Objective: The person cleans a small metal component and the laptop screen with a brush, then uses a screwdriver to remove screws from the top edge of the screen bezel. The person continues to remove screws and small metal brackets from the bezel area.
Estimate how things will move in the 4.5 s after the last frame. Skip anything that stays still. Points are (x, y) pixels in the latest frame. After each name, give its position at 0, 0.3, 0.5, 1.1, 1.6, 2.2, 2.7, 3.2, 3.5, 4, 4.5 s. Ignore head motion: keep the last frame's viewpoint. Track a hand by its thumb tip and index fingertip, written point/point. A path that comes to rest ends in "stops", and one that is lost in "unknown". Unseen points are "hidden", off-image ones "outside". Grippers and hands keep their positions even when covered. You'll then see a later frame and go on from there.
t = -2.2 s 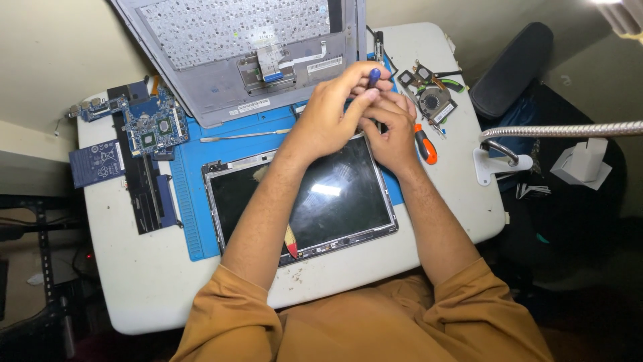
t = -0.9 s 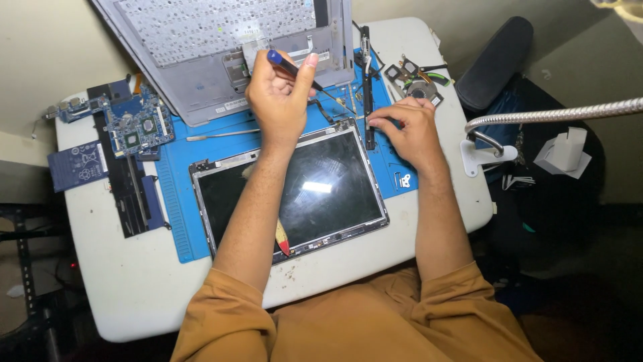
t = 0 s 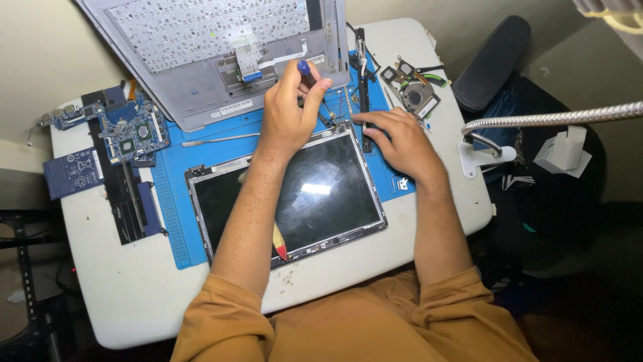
blue-capped precision screwdriver: (318, 90) (322, 92) (323, 92) (335, 92) (349, 85) (350, 81) (352, 88) (326, 85) (320, 82) (318, 90) (327, 93)
left hand: (326, 80)/(318, 85) (331, 83)/(325, 87) (333, 83)/(326, 85) (347, 90)/(345, 78) (361, 94)/(349, 85) (354, 89)/(363, 68) (356, 94)/(361, 83) (344, 80)/(316, 91) (336, 73)/(320, 78) (335, 78)/(318, 86) (340, 87)/(329, 93)
right hand: (366, 130)/(353, 116) (357, 134)/(339, 120) (355, 134)/(338, 120) (354, 135)/(340, 122) (344, 124)/(349, 110) (347, 111)/(342, 105) (350, 111)/(355, 85) (355, 127)/(347, 113) (362, 128)/(360, 122) (384, 162)/(381, 154) (360, 141)/(353, 127)

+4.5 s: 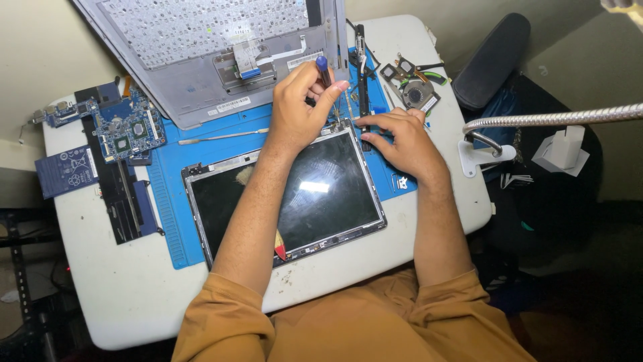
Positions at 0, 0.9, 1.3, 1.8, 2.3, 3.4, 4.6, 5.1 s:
blue-capped precision screwdriver: (331, 88) (350, 84) (350, 81) (361, 82) (360, 75) (342, 83) (203, 178) (215, 179)
left hand: (344, 82)/(332, 89) (368, 89)/(342, 88) (364, 87)/(366, 71) (374, 88)/(378, 64) (372, 74)/(344, 83) (361, 91)/(340, 87) (221, 168)/(210, 178) (231, 173)/(222, 179)
right hand: (362, 137)/(355, 123) (347, 97)/(351, 95) (349, 105)/(364, 87) (351, 98)/(366, 80) (355, 99)/(370, 79) (368, 103)/(366, 67) (378, 153)/(378, 143) (347, 131)/(345, 127)

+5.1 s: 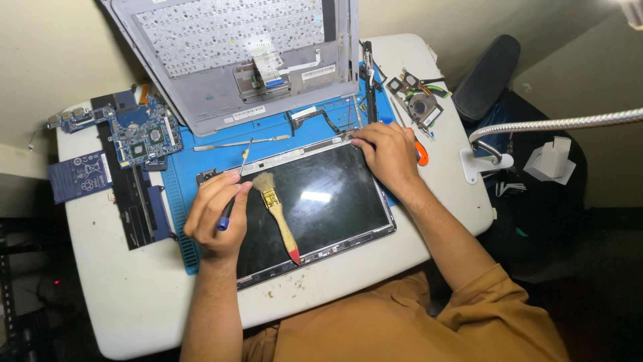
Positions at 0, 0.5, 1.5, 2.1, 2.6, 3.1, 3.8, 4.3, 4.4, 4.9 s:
blue-capped precision screwdriver: (235, 186) (238, 191) (240, 190) (239, 191) (239, 191) (242, 190) (238, 195) (199, 218) stops
left hand: (251, 180)/(242, 187) (255, 180)/(247, 187) (255, 182)/(249, 187) (256, 181)/(251, 186) (257, 180)/(250, 186) (261, 179)/(254, 185) (245, 209)/(252, 197) (228, 243)/(216, 226) (228, 249)/(218, 229) (236, 233)/(211, 215)

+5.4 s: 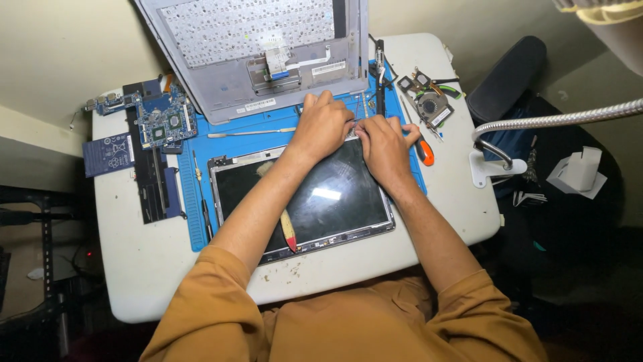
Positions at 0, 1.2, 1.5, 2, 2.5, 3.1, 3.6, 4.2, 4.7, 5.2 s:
left hand: (350, 127)/(350, 122) (351, 122)/(352, 118) (344, 128)/(346, 122) (332, 130)/(333, 124) (347, 117)/(347, 119) (344, 111)/(348, 113) (344, 117)/(347, 116) (347, 119)/(351, 117) (356, 116)/(361, 119) (325, 102)/(327, 101)
right hand: (360, 134)/(360, 131) (360, 127)/(370, 120) (360, 128)/(370, 115) (356, 130)/(356, 116) (356, 128)/(361, 112) (356, 131)/(358, 118) (356, 129)/(357, 118) (353, 127)/(361, 116) (354, 128)/(365, 116) (353, 125)/(356, 111)

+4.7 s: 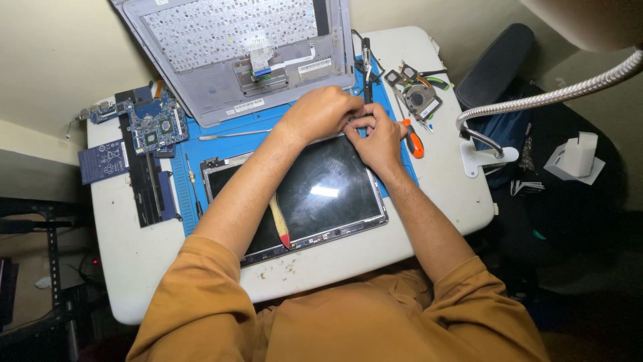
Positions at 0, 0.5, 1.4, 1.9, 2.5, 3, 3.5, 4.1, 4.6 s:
left hand: (348, 118)/(352, 120) (316, 105)/(318, 104) (314, 128)/(320, 125) (319, 126)/(318, 126) (321, 126)/(324, 117) (319, 121)/(319, 116) (320, 121)/(322, 110) (318, 128)/(318, 127) (325, 122)/(317, 119)
right hand: (346, 130)/(357, 117) (345, 126)/(347, 113) (343, 122)/(337, 111) (340, 122)/(335, 114) (341, 120)/(335, 113) (341, 122)/(336, 114) (341, 122)/(336, 116) stops

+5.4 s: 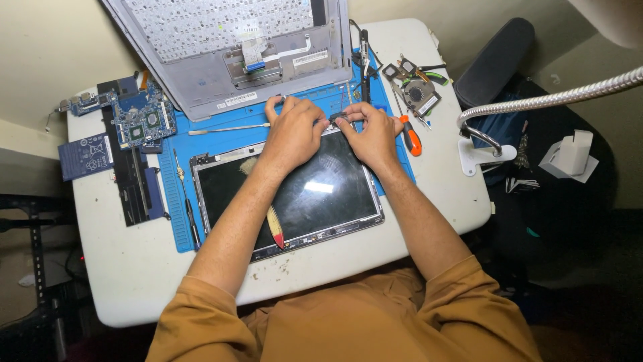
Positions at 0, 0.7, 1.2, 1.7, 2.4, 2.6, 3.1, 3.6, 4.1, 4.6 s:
wooden brush with red tip: (271, 213) (271, 213) (271, 213) (271, 213) (271, 213) (271, 213) (271, 213) (263, 200) (275, 159) (291, 124)
black display cable with white label: hidden hidden hidden hidden (289, 91) (287, 94) (330, 90) stops
left hand: (325, 124)/(322, 125) (322, 124)/(321, 125) (327, 128)/(324, 128) (326, 128)/(328, 122) (318, 121)/(320, 120) (321, 120)/(322, 121) (322, 113)/(336, 104) (287, 213)/(256, 212) (272, 164)/(269, 158) (290, 127)/(286, 119)

